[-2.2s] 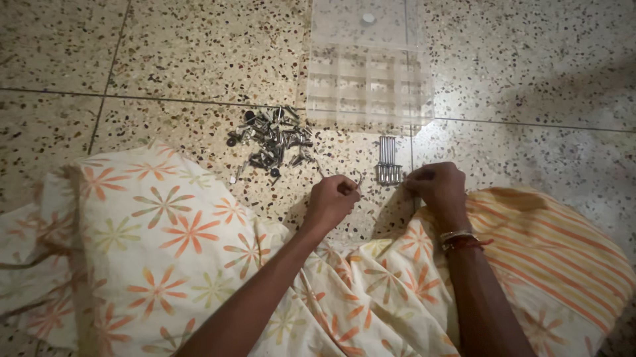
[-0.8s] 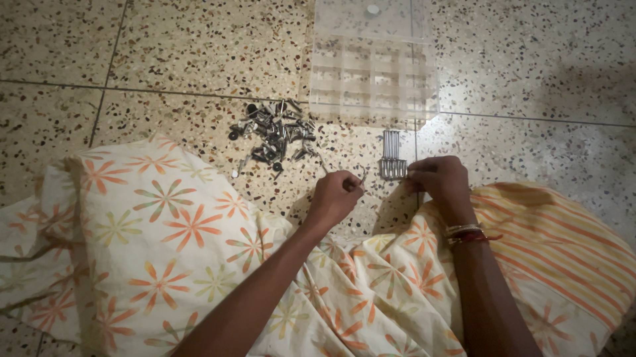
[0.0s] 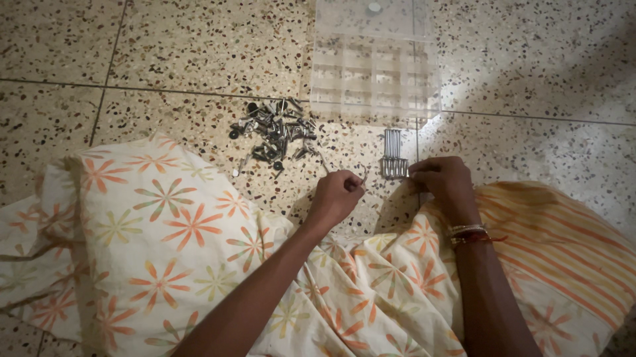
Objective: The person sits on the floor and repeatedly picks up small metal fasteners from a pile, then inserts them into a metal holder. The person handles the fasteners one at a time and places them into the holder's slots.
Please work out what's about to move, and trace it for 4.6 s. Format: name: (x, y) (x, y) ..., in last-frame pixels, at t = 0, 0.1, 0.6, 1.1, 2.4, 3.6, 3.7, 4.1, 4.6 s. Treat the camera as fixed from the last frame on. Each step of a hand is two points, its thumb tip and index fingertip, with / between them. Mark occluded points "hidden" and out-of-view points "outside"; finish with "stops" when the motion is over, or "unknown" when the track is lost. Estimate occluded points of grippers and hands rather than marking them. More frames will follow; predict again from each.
short silver screw: (362, 185) (362, 185) (380, 190) (417, 171) (408, 168) stops
left hand: (362, 189)/(358, 186) (362, 189)/(358, 186) (375, 195)/(380, 188) (362, 180)/(364, 167) (360, 183)/(357, 174) (360, 186)/(359, 177) stops
right hand: (417, 173)/(412, 170) (418, 172)/(413, 170) (390, 189)/(385, 200) (425, 168)/(422, 175) (412, 166)/(413, 165) (410, 185)/(405, 158) stops

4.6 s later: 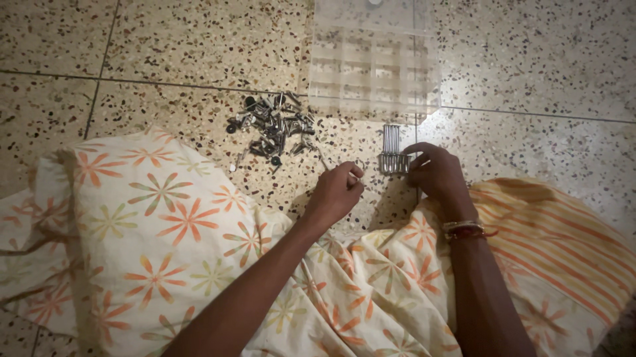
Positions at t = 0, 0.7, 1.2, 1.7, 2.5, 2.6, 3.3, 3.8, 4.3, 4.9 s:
left hand: (360, 185)/(358, 176) (367, 182)/(368, 169) (371, 174)/(372, 159) stops

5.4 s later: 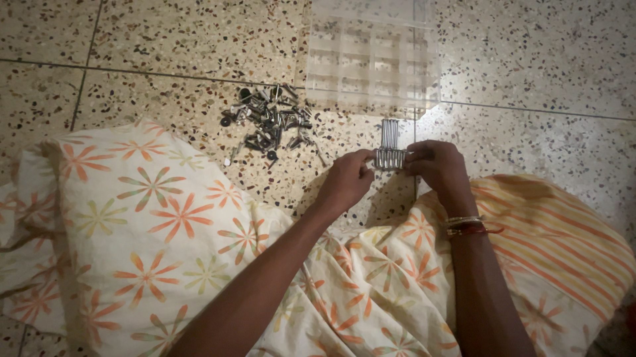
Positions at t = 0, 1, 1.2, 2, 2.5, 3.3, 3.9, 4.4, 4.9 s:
left hand: (370, 172)/(373, 157) (242, 195)/(229, 195) (244, 201)/(239, 197) (227, 152)/(221, 148) (233, 156)/(224, 149) (265, 138)/(276, 126) (271, 135)/(273, 129) (268, 140)/(274, 131) (283, 128)/(281, 125)
right hand: (412, 164)/(409, 153) (409, 145)/(409, 134) (307, 207)/(301, 193) (313, 203)/(314, 201) (317, 201)/(317, 200) (318, 202)/(319, 198) (316, 202)/(317, 200) (314, 202)/(316, 199) (320, 193)/(319, 189)

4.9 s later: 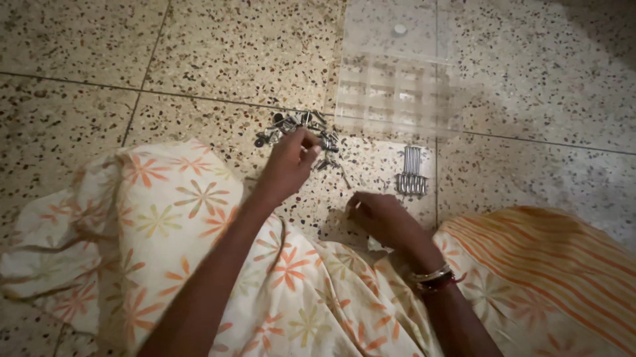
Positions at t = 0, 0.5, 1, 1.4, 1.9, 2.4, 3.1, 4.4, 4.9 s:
dark threaded screw: (307, 148) (377, 199) (402, 195) (380, 192) (381, 194) (379, 198) (379, 191) (381, 193) (384, 192)
left hand: (318, 150)/(315, 147) (374, 206)/(376, 200) (369, 197)/(373, 191) (371, 196)/(376, 192) (373, 198)/(375, 196) (374, 201)/(377, 200) stops
right hand: (351, 215)/(349, 210) (389, 206)/(378, 201) (409, 194)/(407, 192) (386, 205)/(381, 198) (388, 202)/(381, 200) (380, 211)/(381, 194) (380, 217)/(381, 185) (385, 211)/(383, 183) (392, 209)/(385, 186)

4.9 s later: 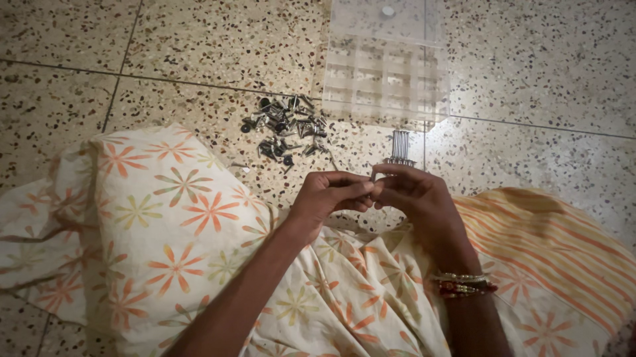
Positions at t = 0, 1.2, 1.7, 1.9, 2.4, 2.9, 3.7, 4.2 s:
dark threaded screw: (373, 178) (376, 180) (378, 182) (377, 183) (379, 185) (378, 187) (408, 198) (407, 194)
left hand: (365, 187)/(369, 183) (369, 191)/(373, 184) (371, 191)/(375, 185) (369, 187)/(373, 181) (370, 190)/(375, 183) (371, 191)/(374, 185) (411, 197)/(406, 203) (405, 195)/(402, 191)
right hand: (379, 195)/(374, 171) (386, 184)/(380, 173) (388, 184)/(381, 175) (386, 184)/(379, 176) (388, 183)/(381, 176) (387, 185)/(380, 176) (418, 204)/(411, 193) (422, 197)/(415, 188)

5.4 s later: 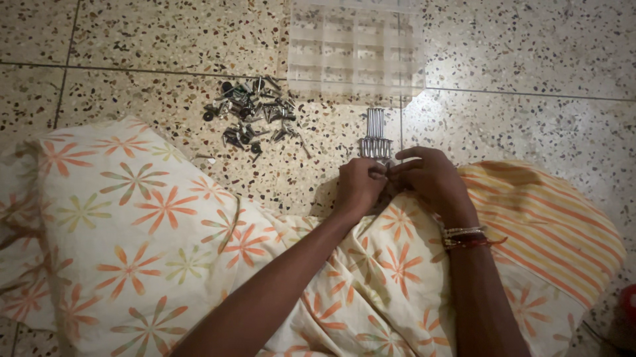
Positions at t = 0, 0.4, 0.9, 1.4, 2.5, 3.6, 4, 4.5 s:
left hand: (382, 177)/(383, 170) (384, 177)/(383, 170) (368, 162)/(368, 165) (202, 151)/(197, 137) (205, 123)/(206, 117) (288, 149)/(293, 131) (279, 137)/(276, 110) (271, 147)/(264, 121)
right hand: (404, 173)/(397, 159) (404, 172)/(396, 159) (404, 168)/(400, 159) (409, 169)/(404, 163) (410, 202)/(415, 195) (396, 202)/(403, 205) stops

